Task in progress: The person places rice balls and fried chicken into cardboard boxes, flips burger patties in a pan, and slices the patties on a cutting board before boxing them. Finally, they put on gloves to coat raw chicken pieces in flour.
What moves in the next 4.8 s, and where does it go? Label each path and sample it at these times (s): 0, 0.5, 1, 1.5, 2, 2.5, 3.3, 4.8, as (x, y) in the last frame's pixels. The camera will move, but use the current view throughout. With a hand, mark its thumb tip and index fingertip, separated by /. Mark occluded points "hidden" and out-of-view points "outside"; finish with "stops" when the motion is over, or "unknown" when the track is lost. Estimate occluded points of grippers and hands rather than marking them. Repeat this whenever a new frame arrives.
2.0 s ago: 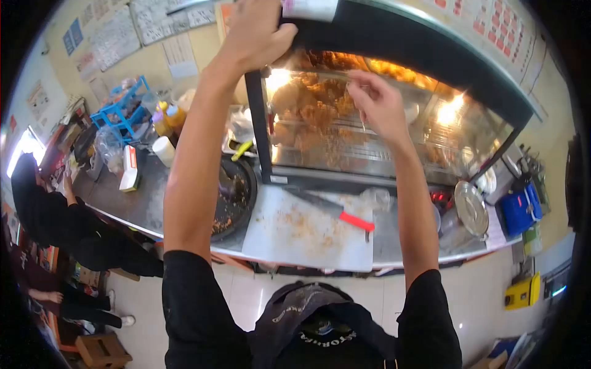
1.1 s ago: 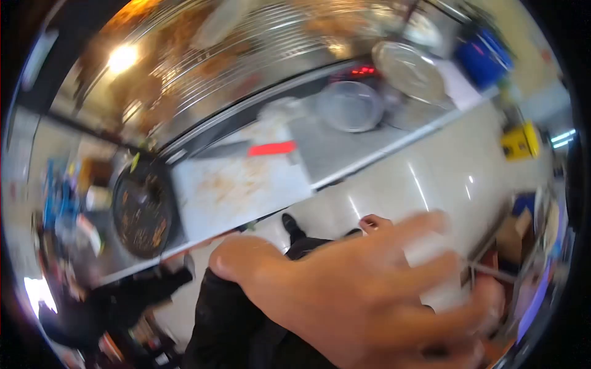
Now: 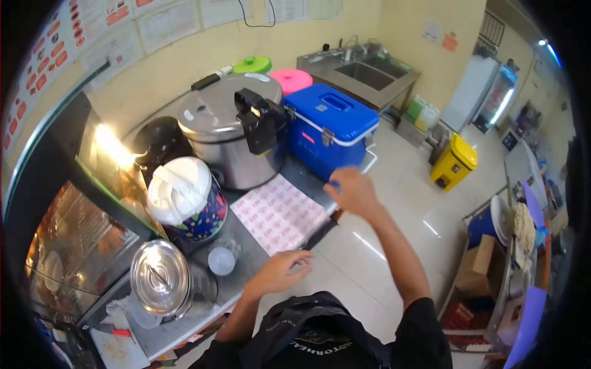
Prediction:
left hand: (310, 271)/(310, 258) (317, 176)/(313, 165) (323, 195)/(318, 193) (333, 263)/(322, 262) outside outside outside outside
right hand: (327, 189)/(333, 181) (328, 132)/(321, 119) (346, 100)/(331, 87) (333, 190)/(331, 195) (174, 269)/(163, 280) (157, 273)/(152, 276) (228, 311)/(227, 308) outside

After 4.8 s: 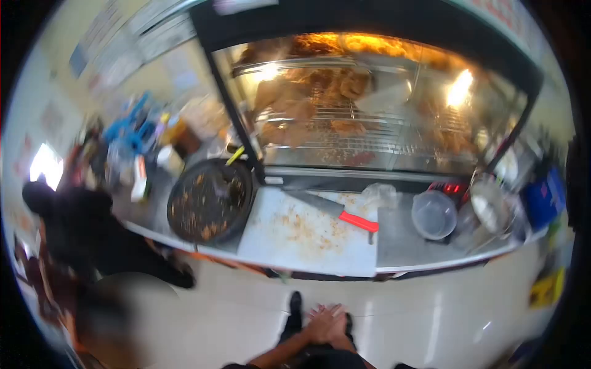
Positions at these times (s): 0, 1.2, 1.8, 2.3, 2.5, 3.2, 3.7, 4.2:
red and white cardboard box: hidden (325, 247) (319, 259) (318, 283) (310, 319) (295, 294) (270, 218) (307, 192)
red and white cardboard box: hidden hidden hidden hidden hidden (324, 286) (367, 238) (398, 240)
left hand: (339, 330)/(347, 310) (325, 251)/(320, 251) (316, 266)/(315, 268) (304, 300)/(301, 300) (313, 345)/(310, 343) (286, 314)/(278, 325) (239, 221)/(250, 222) (323, 203)/(325, 200)
right hand: (345, 307)/(328, 299) (327, 264)/(331, 260) (321, 263)/(319, 264) (334, 283)/(341, 282) (314, 330)/(314, 327) (336, 302)/(337, 287) (391, 220)/(391, 210) (473, 217)/(466, 197)

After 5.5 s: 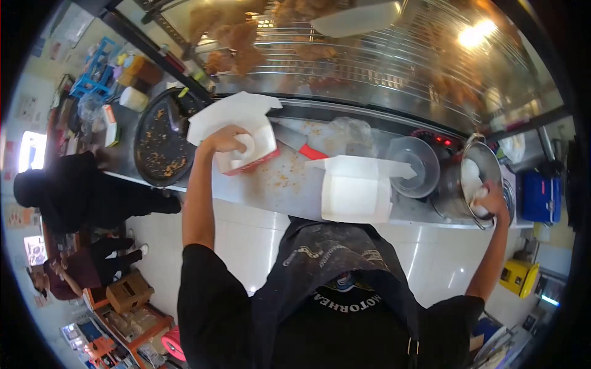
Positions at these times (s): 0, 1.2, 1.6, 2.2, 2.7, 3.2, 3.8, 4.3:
wrapped rice ball: (481, 201) (355, 204) stops
left hand: (241, 153)/(248, 138) (224, 202)/(219, 190) (296, 153)/(285, 138) (348, 182)/(353, 177) (318, 159)/(315, 152) (307, 150)/(308, 129) (333, 185)/(341, 174) (257, 176)/(261, 178)
right hand: (478, 204)/(484, 186) (363, 133)/(369, 134) (330, 138)/(324, 132) (311, 138)/(313, 123) (367, 117)/(336, 111) (350, 104)/(313, 88) (396, 101)/(328, 62) (518, 137)/(517, 127)

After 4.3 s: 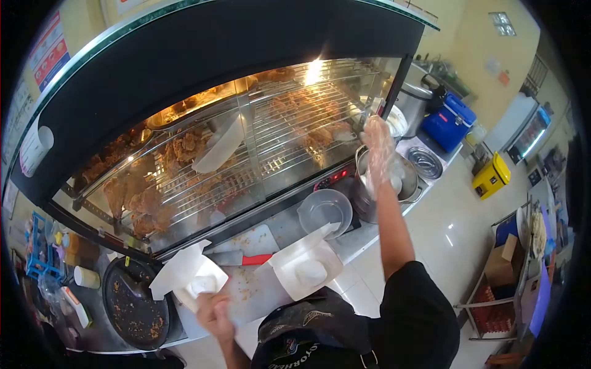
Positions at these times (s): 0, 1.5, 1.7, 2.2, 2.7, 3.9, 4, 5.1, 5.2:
fried chicken piece: hidden hidden hidden (334, 129) (334, 129) (334, 234) (341, 218) hidden hidden
sliding glass door: (319, 120) (210, 165) stops
left hand: (223, 299)/(227, 299) outside/(149, 365) outside outside outside (315, 283)/(317, 258) (314, 284)/(318, 259) (291, 281)/(279, 264) (291, 280)/(281, 264)
right hand: (380, 126)/(376, 121) (315, 141)/(322, 138) (332, 139)/(335, 139) (348, 134)/(351, 135) (348, 137)/(351, 135) (347, 223)/(339, 224) (355, 205)/(346, 205) (317, 135)/(317, 125) (317, 134)/(316, 124)

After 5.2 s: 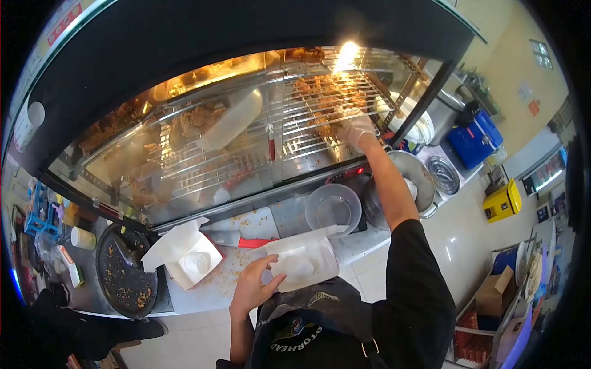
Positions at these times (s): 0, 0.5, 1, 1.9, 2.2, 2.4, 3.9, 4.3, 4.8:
fried chicken piece: (325, 129) (367, 222) (324, 250) (322, 257) stops
fried chicken drumstick: hidden (318, 132) (318, 132) (320, 137) (320, 138) (321, 139) (191, 255) (174, 255) (181, 255)
left hand: (285, 278)/(277, 259) (298, 278)/(291, 256) (305, 276)/(309, 262) (272, 284)/(267, 270) (211, 288)/(202, 280) (202, 267)/(185, 255) (175, 277)/(177, 273) (179, 279)/(172, 267) (177, 282)/(173, 273)
right hand: (339, 124)/(340, 114) (379, 223)/(368, 202) (326, 256)/(323, 241) (307, 137)/(310, 129) (306, 131)/(309, 118) (319, 151)/(319, 135) (200, 273)/(198, 270) (179, 277)/(177, 271) (178, 275)/(169, 267)

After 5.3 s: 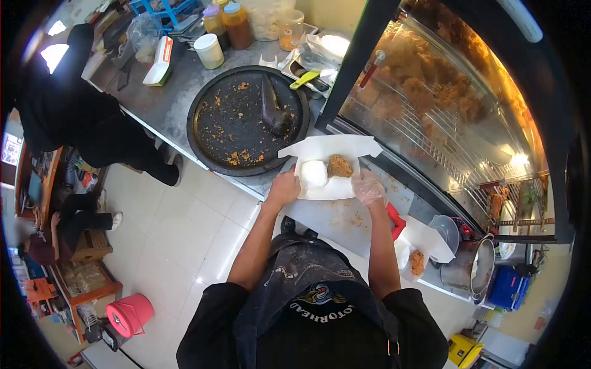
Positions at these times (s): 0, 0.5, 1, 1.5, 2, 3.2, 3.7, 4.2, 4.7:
red and white cardboard box: (327, 170) (327, 172) (325, 168) (328, 175) (164, 97) (176, 81) stops
red and white cardboard box: (417, 249) (417, 249) (417, 249) (417, 249) (417, 249) (408, 247) (396, 246) (211, 158) (159, 138)
wrapped rice ball: (314, 173) (314, 173) (314, 173) (316, 183) (161, 113) (181, 93) stops
wrapped rice ball: (402, 255) hidden hidden hidden hidden (395, 252) (388, 246) (261, 193) (166, 148)
fried chicken piece: (416, 262) (416, 262) (416, 262) (416, 262) (416, 262) (416, 263) (417, 259) (232, 146) (164, 126)
fried chicken drumstick: (340, 166) (340, 179) (343, 179) (345, 180) (178, 89) (188, 76) stops
left hand: (297, 178)/(295, 166) (296, 179)/(296, 169) (295, 182)/(295, 171) (288, 184)/(292, 168) (138, 120)/(144, 119) (396, 241)/(389, 236) (386, 222)/(374, 226) (169, 177)/(176, 182) (146, 164)/(156, 170)
right hand: (355, 180)/(360, 169) (340, 193)/(345, 189) (328, 181)/(329, 172) (363, 175)/(365, 174) (243, 111)/(249, 117) (423, 269)/(423, 269) (423, 261)/(422, 260) (302, 152)/(294, 154) (263, 129)/(258, 135)

